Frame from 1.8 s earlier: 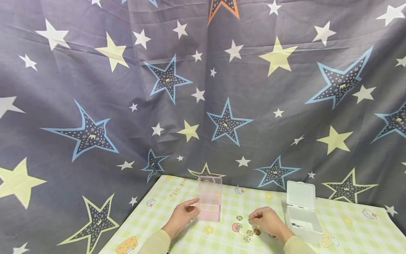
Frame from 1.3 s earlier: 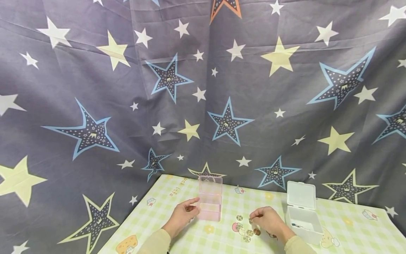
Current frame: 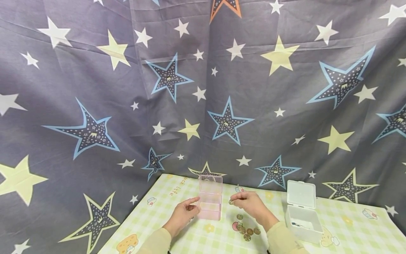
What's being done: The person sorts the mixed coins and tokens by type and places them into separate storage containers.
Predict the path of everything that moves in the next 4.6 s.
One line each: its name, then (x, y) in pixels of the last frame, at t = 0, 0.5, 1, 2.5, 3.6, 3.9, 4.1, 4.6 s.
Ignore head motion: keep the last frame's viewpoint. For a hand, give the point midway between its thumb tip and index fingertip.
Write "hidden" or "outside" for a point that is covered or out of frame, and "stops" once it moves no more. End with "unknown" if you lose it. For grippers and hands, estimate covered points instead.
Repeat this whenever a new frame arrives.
small metal coin: (231, 202) (225, 205) (222, 207) (219, 209) (205, 212) stops
right hand: (227, 200) (221, 202) (217, 204) (215, 206) (233, 206) (238, 208) (237, 210) (235, 214)

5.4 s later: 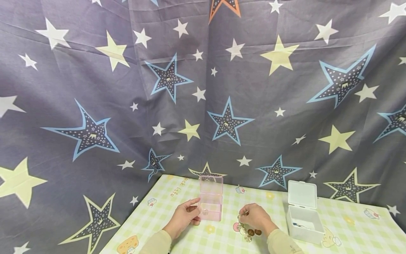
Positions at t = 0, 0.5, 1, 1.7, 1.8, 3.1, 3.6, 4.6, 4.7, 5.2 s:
gold coin: (240, 218) (240, 218) (240, 219) (241, 220) (241, 219) (241, 219) (235, 207) (222, 208) (222, 208) (204, 209)
right hand: (235, 216) (235, 218) (237, 220) (236, 220) (237, 219) (236, 217) (230, 204) (218, 205) stops

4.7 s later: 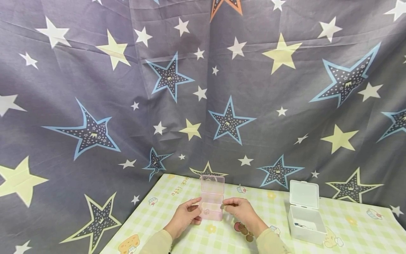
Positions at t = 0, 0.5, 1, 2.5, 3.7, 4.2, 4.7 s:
gold coin: (223, 207) (205, 208) stops
gold coin: (259, 232) (259, 232) (259, 232) (259, 232) (258, 232) (258, 228) (247, 214)
right hand: (219, 204) (220, 204) (244, 202) (254, 231) (254, 229) (252, 225) (241, 211)

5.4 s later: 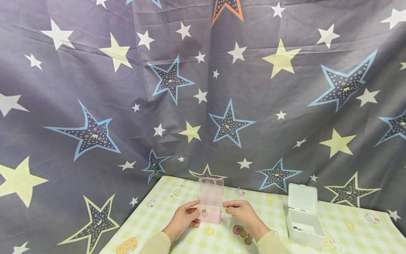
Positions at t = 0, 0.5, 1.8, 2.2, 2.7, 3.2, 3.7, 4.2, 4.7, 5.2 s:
gold coin: (225, 210) (219, 210) (206, 207) stops
gold coin: (250, 236) (250, 236) (250, 236) (250, 236) (251, 236) (251, 234) (251, 233) (251, 230) (243, 212) (224, 209)
right hand: (219, 206) (215, 206) (246, 230) (246, 234) (246, 234) (247, 234) (247, 231) (246, 226) (238, 209) (220, 206)

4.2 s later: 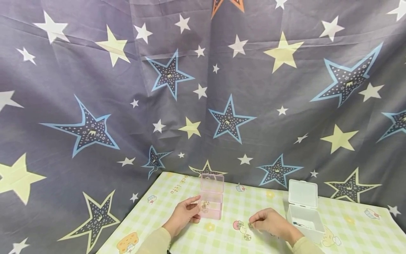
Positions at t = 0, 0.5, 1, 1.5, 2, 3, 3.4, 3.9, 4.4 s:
gold coin: (251, 226) (243, 208) (224, 206) (221, 207) (212, 212) stops
right hand: (246, 222) (239, 205) (220, 203) (216, 204) (220, 204) (243, 234) stops

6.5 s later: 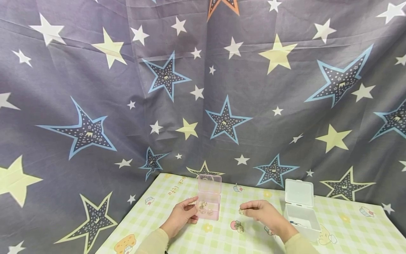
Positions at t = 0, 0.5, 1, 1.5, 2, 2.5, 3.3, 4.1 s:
gold coin: (241, 212) (229, 203) (218, 208) (216, 208) stops
right hand: (236, 208) (224, 201) (213, 205) (211, 206) (212, 206) (221, 205) (238, 218) (234, 228)

